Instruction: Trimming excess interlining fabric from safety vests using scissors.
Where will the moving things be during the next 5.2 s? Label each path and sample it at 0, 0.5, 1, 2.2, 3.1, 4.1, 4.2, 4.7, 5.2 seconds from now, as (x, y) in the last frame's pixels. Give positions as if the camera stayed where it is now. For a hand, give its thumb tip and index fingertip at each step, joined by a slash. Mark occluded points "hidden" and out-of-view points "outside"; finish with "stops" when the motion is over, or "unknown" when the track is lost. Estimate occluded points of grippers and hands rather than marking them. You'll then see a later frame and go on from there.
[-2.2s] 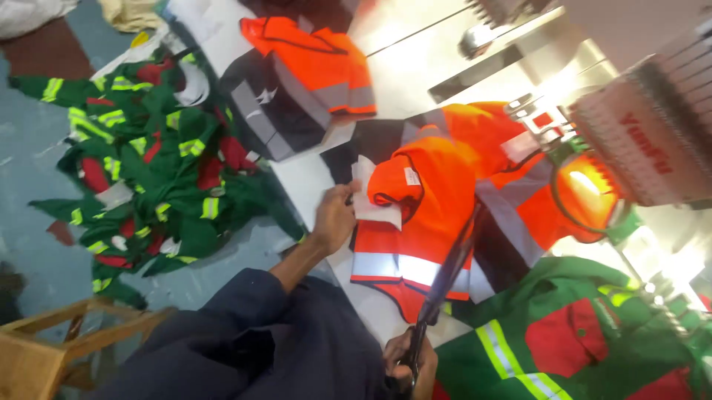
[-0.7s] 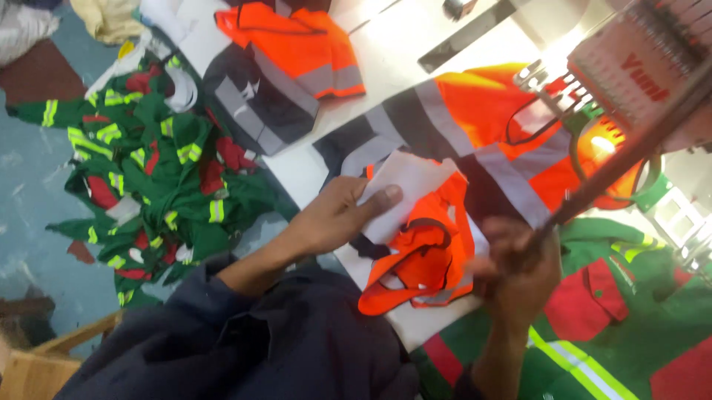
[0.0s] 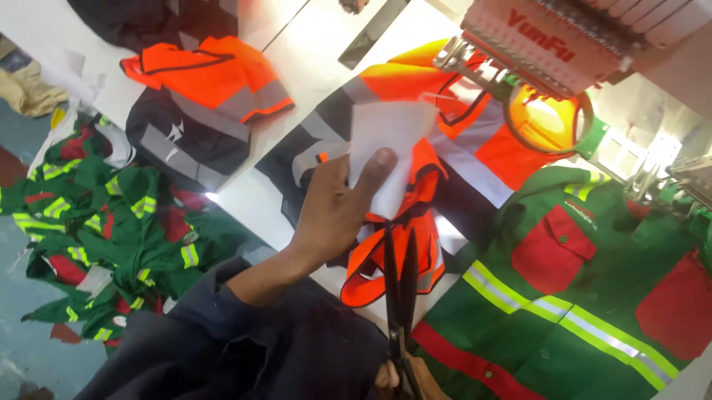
large black scissors: (399, 317) (400, 312) (400, 306) (397, 298) (392, 286) (383, 280) (383, 275) (412, 290) (505, 317)
orange and black safety vest: (384, 228) (367, 205) (376, 221) (364, 208) (367, 199) (386, 210) (387, 211) (371, 209) (381, 206)
white interlining scrap: (384, 150) (362, 145) (380, 173) (387, 187) (386, 216) (346, 247) (349, 250) (327, 199) (269, 130)
white interlining sheet: hidden hidden hidden hidden hidden hidden hidden (423, 224) (447, 222)
left hand: (387, 154)/(389, 190) (339, 146)/(370, 169) (355, 170)/(378, 201) (362, 187)/(384, 189) (382, 223)/(389, 229) (352, 236)/(369, 226) (356, 245)/(366, 230) (333, 208)/(322, 180) (450, 280)/(481, 239)

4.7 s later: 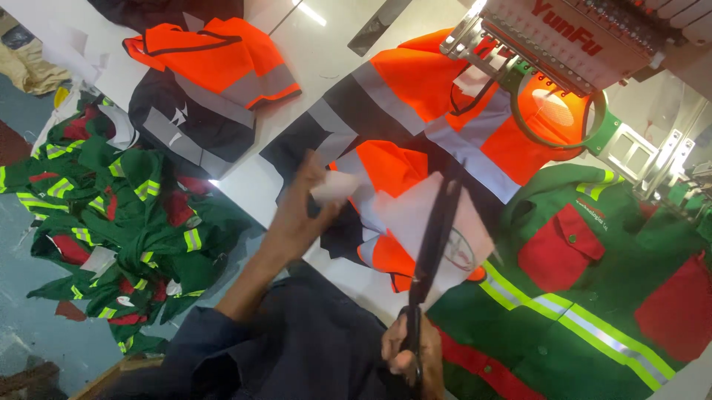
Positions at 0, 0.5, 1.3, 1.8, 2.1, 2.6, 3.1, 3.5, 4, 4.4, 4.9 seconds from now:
large black scissors: (421, 289) (519, 320) (419, 289) (394, 306) (414, 370) (402, 383) (417, 364) (405, 344) stops
orange and black safety vest: (378, 206) (389, 201) (362, 199) (348, 201) (345, 197) (362, 200) (356, 197) (349, 199) (346, 201) (347, 200) (352, 203)
white interlining scrap: (336, 187) (274, 115) stops
white interlining sheet: (434, 222) (460, 219) (315, 201) (323, 228) (330, 208) (339, 199) (342, 211) (341, 214) (341, 216) (343, 222) (354, 235)
left hand: (337, 205)/(327, 174) (461, 280)/(497, 239) (327, 235)/(323, 214) (332, 239)/(336, 233) (346, 238)/(356, 227) (353, 236)/(368, 222) (355, 250)/(369, 232) (359, 265)/(372, 244) (357, 266)/(371, 241) (358, 272)/(372, 250) (369, 278)/(378, 266)
right hand: (397, 347)/(398, 333) (476, 363)/(468, 350) (418, 356)/(409, 351) (412, 384)/(400, 372) outside outside outside outside outside/(407, 399) outside/(414, 389) outside

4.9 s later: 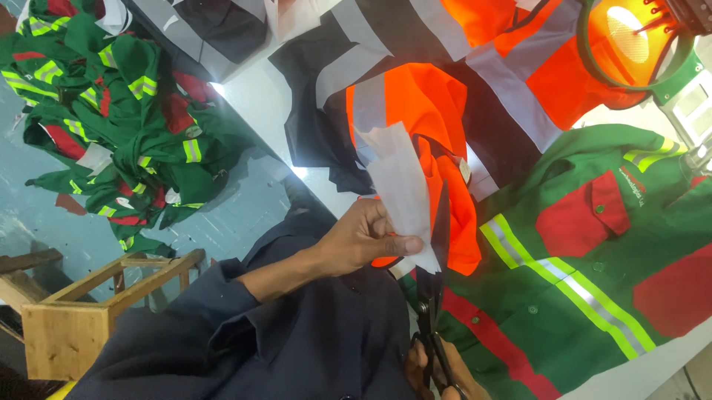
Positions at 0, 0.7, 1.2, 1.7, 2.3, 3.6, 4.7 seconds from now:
large black scissors: (429, 302) (434, 297) (432, 296) (422, 306) (430, 341) (414, 331) (434, 283)
orange and black safety vest: (403, 150) (409, 148) (411, 146) (421, 142) (413, 170) (433, 178) (436, 157)
white interlining sheet: (403, 191) (415, 196) (415, 198) (406, 198) (347, 222) (377, 246) (415, 240)
left hand: (416, 245)/(424, 229) (427, 251)/(427, 244) (428, 250)/(421, 248) (423, 220)/(417, 212) (361, 284)/(373, 266) (403, 316)/(410, 279) (433, 284)/(441, 252)
right hand: (453, 384)/(421, 362) (459, 376)/(428, 361) (458, 385)/(424, 361) (431, 380)/(419, 359) outside/(459, 361) (445, 387)/(455, 341) (456, 349)/(431, 343)

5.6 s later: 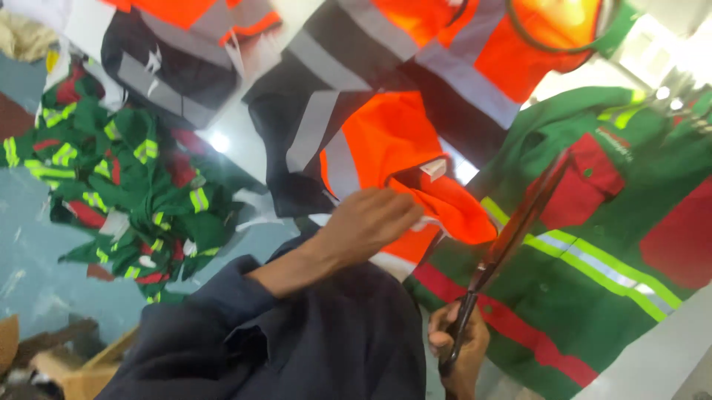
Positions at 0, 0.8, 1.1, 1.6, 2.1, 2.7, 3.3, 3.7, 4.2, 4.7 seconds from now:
large black scissors: (489, 267) (435, 194) (408, 169) (394, 204) (436, 334) (408, 322) (429, 322) (424, 324) stops
orange and black safety vest: (378, 161) (334, 142) (340, 145) (359, 159) (363, 154) (359, 175) (329, 201) (332, 199) (338, 195) (354, 174)
white interlining sheet: hidden (300, 154) (308, 194) (322, 228) (313, 233) (303, 247) (290, 259) (294, 250) (296, 247) (301, 233)
left hand: (399, 219)/(409, 205) (309, 188)/(308, 186) (325, 226)/(314, 210) (317, 222)/(310, 210) (321, 242)/(329, 233) (301, 265)/(313, 252) (268, 287)/(294, 267) (274, 284)/(297, 263) (274, 281)/(295, 259) (292, 277)/(316, 246)
right hand: (436, 336)/(451, 316) (386, 263)/(385, 262) (345, 217)/(374, 214) (368, 267)/(390, 259) (467, 394)/(468, 394) (453, 382)/(441, 373) (452, 368)/(462, 371) (444, 374)/(443, 369) (441, 367)/(428, 346) (446, 374)/(436, 352)

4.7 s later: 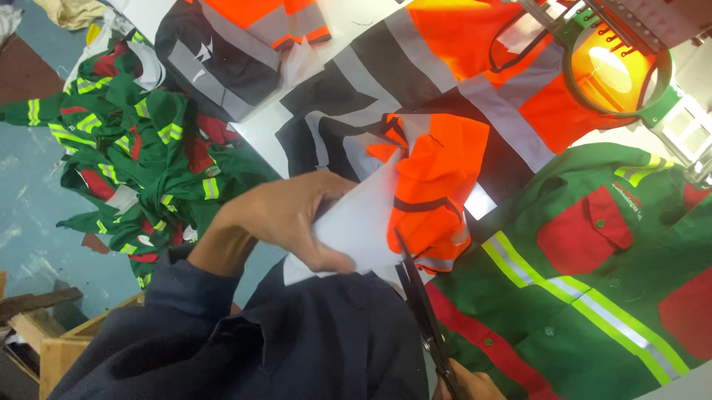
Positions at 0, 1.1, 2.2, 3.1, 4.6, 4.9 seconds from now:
large black scissors: (427, 328) (448, 327) (432, 346) (442, 334) (429, 330) (430, 325)
orange and black safety vest: (417, 178) (402, 190) (432, 187) (440, 184) stops
white interlining sheet: (356, 228) (361, 241) (374, 247) (394, 258) stops
left hand: (344, 270)/(367, 242) (340, 279)/(373, 259) (352, 297)/(395, 265) (387, 302)/(401, 270) (377, 311)/(390, 281) (378, 310)/(392, 279)
right hand: (445, 380)/(438, 357) (466, 382)/(454, 356) (455, 387)/(448, 388) (449, 383)/(436, 360) (444, 391)/(437, 385) outside/(442, 392)

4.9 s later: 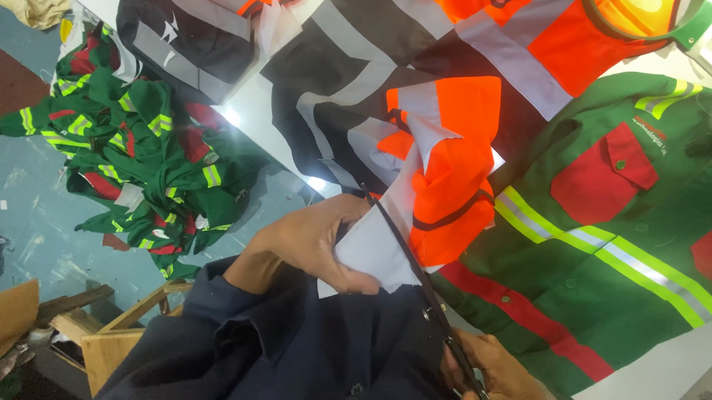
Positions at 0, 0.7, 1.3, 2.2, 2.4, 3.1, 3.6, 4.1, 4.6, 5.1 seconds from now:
large black scissors: (433, 302) (488, 309) (421, 148) (563, 178) (579, 238) (454, 312) (448, 291) (452, 287) (430, 300) (430, 298)
orange and black safety vest: (428, 161) (404, 160) (413, 161) (391, 154) (393, 156) (382, 168) (387, 156) (385, 159) (404, 158) (419, 155)
white interlining sheet: (376, 242) (344, 217) (378, 264) (375, 231) (377, 226) (349, 232) (363, 237) (360, 235) (364, 229) (375, 236)
left hand: (366, 298)/(382, 264) (352, 253)/(374, 214) (388, 274)/(404, 237) (367, 218)/(384, 189) (359, 206)/(374, 177) (345, 218)/(355, 150) (362, 241)/(371, 167) (361, 241)/(374, 168) (364, 247)/(373, 169) (372, 253)/(382, 169)
right hand: (456, 384)/(449, 367) (524, 339)/(515, 321) (396, 216)/(430, 209) (467, 221)/(487, 233) (521, 278)/(517, 268) (472, 354)/(463, 334) (454, 338)/(452, 340) (474, 336)/(461, 327) (434, 374)/(447, 321) (417, 394)/(446, 326)

